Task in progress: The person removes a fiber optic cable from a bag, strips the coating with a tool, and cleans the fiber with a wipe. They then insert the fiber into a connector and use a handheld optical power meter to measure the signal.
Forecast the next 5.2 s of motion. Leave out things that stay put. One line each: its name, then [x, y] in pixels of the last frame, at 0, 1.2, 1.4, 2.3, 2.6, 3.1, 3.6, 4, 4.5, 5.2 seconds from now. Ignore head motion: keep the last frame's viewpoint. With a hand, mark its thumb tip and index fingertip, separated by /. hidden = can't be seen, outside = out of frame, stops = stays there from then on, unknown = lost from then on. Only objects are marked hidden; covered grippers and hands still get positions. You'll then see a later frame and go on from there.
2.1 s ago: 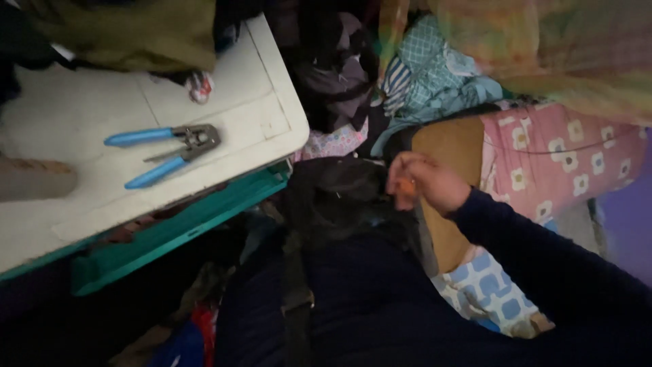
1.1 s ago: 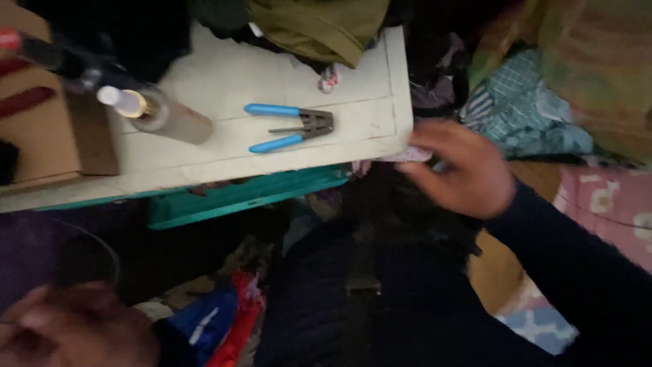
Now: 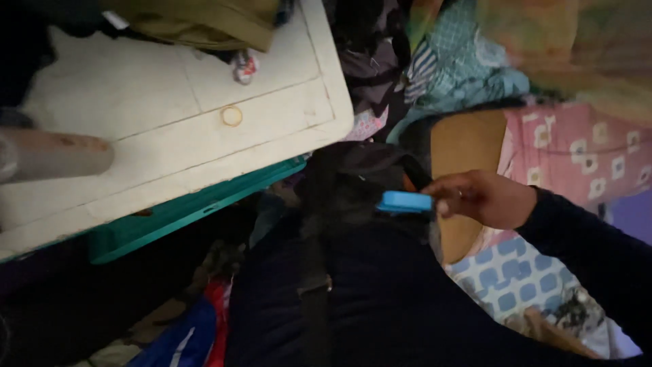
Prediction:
blue-handled fiber stripper: [410, 202] [418, 189] hidden hidden hidden hidden hidden hidden hidden hidden
right hand: [439, 214]/[424, 204] [421, 200]/[412, 171] [436, 201]/[416, 177] outside outside outside outside outside outside outside

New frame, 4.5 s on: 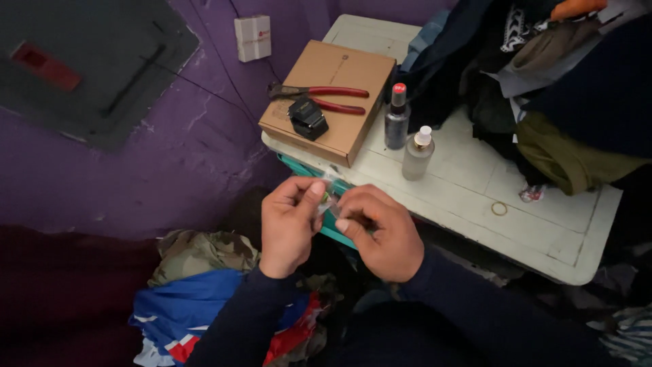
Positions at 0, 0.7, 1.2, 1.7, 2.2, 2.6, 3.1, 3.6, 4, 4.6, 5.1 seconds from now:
black fiber cable with orange tip: [375, 193] [375, 201] [428, 198] [421, 199] [415, 190] [415, 208] [403, 238] [380, 260] [369, 250] [366, 245] [365, 252]
green and white fiber connector: [326, 200] [329, 207] [364, 170] [361, 186] [351, 189] [353, 215] [355, 254] [344, 285] [333, 273] [331, 264] [333, 267]
small clear plastic bag: [328, 194] [332, 193] [319, 153] [340, 67] [330, 65] [330, 65] hidden hidden hidden hidden hidden
left hand: [318, 185]/[324, 187] [320, 186]/[320, 181] [294, 135]/[300, 138] [336, 50]/[331, 45] [322, 105]/[321, 104] [353, 224]/[351, 212] [349, 261]/[344, 251] [335, 279]/[336, 270] [327, 273]/[326, 262] [326, 264]/[323, 258] [329, 268]/[325, 263]
right hand: [341, 223]/[344, 215] [334, 215]/[334, 205] [381, 183]/[384, 173] [379, 187]/[378, 178] [370, 191]/[367, 183] [368, 215]/[366, 194] [357, 255]/[353, 241] [346, 282]/[343, 277] [338, 269]/[334, 267] [338, 262]/[334, 258] [338, 266]/[337, 262]

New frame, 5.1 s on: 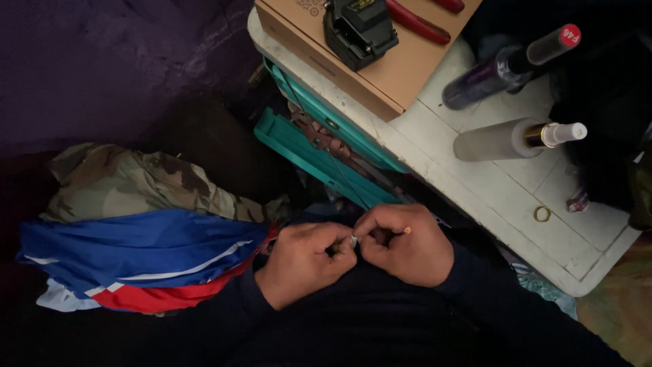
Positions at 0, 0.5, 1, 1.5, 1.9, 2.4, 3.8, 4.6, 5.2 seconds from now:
black fiber cable with orange tip: [402, 232] [409, 229] [409, 232] [363, 208] [362, 206] [416, 236] [413, 242] [414, 241] [423, 261]
green and white fiber connector: [354, 241] [356, 244] [356, 249] [360, 268] [357, 266] [353, 237] [360, 243] [361, 257] [361, 256]
left hand: [351, 244]/[348, 237] [355, 250]/[350, 242] [354, 254]/[349, 248] [349, 263]/[353, 251] [350, 256]/[352, 249] [348, 242]/[350, 227] [357, 248]/[354, 241] [358, 266]/[354, 257] [357, 264]/[358, 252]
right hand: [362, 242]/[361, 237] [363, 249]/[360, 244] [365, 249]/[360, 244] [372, 268]/[353, 255] [370, 274]/[356, 254] [360, 246]/[355, 230] [367, 246]/[367, 240] [371, 260]/[366, 258] [372, 261]/[369, 255]

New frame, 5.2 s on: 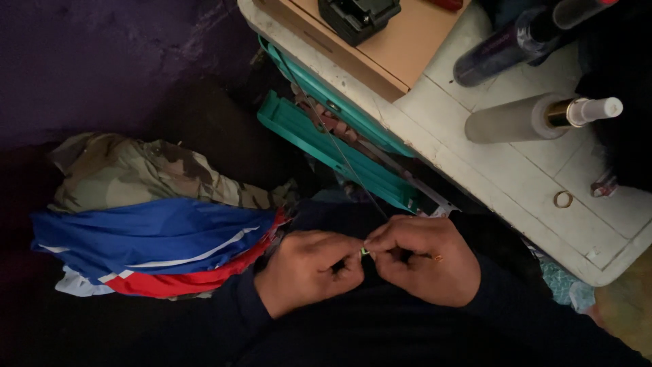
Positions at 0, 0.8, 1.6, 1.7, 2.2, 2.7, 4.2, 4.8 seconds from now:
black fiber cable with orange tip: [430, 256] [432, 250] [431, 241] [431, 239] [433, 234] [436, 247] [437, 242] [427, 262]
green and white fiber connector: [365, 251] [368, 247] [369, 249] [368, 250] [369, 250] [369, 250] [374, 261] [344, 212]
left hand: [360, 259]/[360, 246] [364, 249]/[359, 245] [368, 253]/[362, 248] [367, 254]/[362, 248] [368, 254]/[365, 244] [365, 253]/[364, 242] [363, 259]/[371, 244] [346, 225]/[344, 209]
right hand: [376, 256]/[373, 250] [378, 252]/[376, 245] [379, 252]/[375, 249] [378, 252]/[373, 248] [378, 249]/[372, 248] [380, 255]/[374, 247] [381, 255]/[377, 252] [385, 251]/[360, 213]

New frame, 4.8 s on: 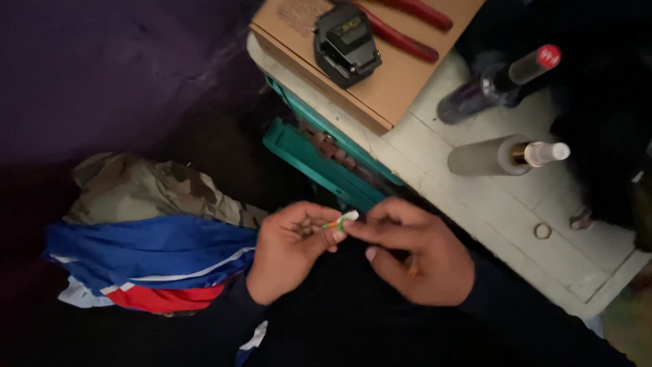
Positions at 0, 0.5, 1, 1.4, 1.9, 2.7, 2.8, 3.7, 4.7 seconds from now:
black fiber cable with orange tip: [414, 267] [344, 226] [303, 240] [318, 237] [323, 237] [325, 281] [324, 289] [314, 293] [312, 296]
green and white fiber connector: [341, 221] [280, 234] [301, 281] [306, 276] [311, 260] [272, 287] [274, 286] [284, 287] [291, 287]
left hand: [342, 233]/[341, 218] [283, 248]/[274, 227] [292, 301]/[253, 261] [134, 230]/[109, 197] [298, 266]/[303, 253] [253, 293]/[263, 286] [256, 291]/[265, 286] [267, 290]/[274, 287] [274, 290]/[280, 288]
right hand: [377, 257]/[354, 220] [351, 234]/[345, 226] [309, 261]/[306, 247] [322, 257]/[317, 243] [328, 255]/[325, 241] [329, 296]/[325, 274] [330, 301]/[325, 285] [320, 296]/[320, 295] [320, 298]/[316, 297]

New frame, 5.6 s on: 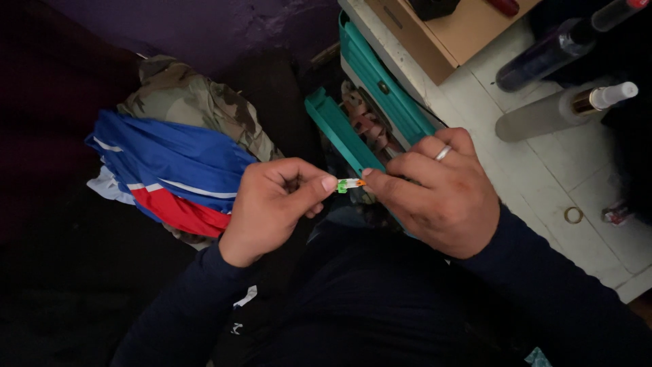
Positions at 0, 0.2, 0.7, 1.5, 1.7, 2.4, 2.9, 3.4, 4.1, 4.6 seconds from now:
black fiber cable with orange tip: [363, 183] [362, 184] [366, 186] [378, 165] [378, 166] [390, 164] [396, 166] [396, 163] [399, 157] [408, 140]
green and white fiber connector: [344, 185] [348, 185] [353, 186] [368, 163] [370, 164] [374, 160] [380, 162] [383, 159] [383, 155] [388, 128]
left hand: [331, 180]/[333, 186] [334, 181]/[336, 187] [341, 182]/[344, 185] [358, 159]/[356, 159] [359, 157]/[356, 159] [365, 151]/[363, 157] [372, 153]/[374, 159] [373, 152]/[373, 157] [372, 153]/[372, 152] [387, 137]/[385, 100]
right hand: [369, 188]/[368, 180] [368, 188]/[367, 181] [370, 196]/[372, 188] [378, 173]/[380, 167] [379, 172]/[380, 167] [385, 178]/[381, 163] [393, 177]/[390, 162] [397, 172]/[393, 165] [377, 172]/[391, 166] [402, 146]/[402, 143]

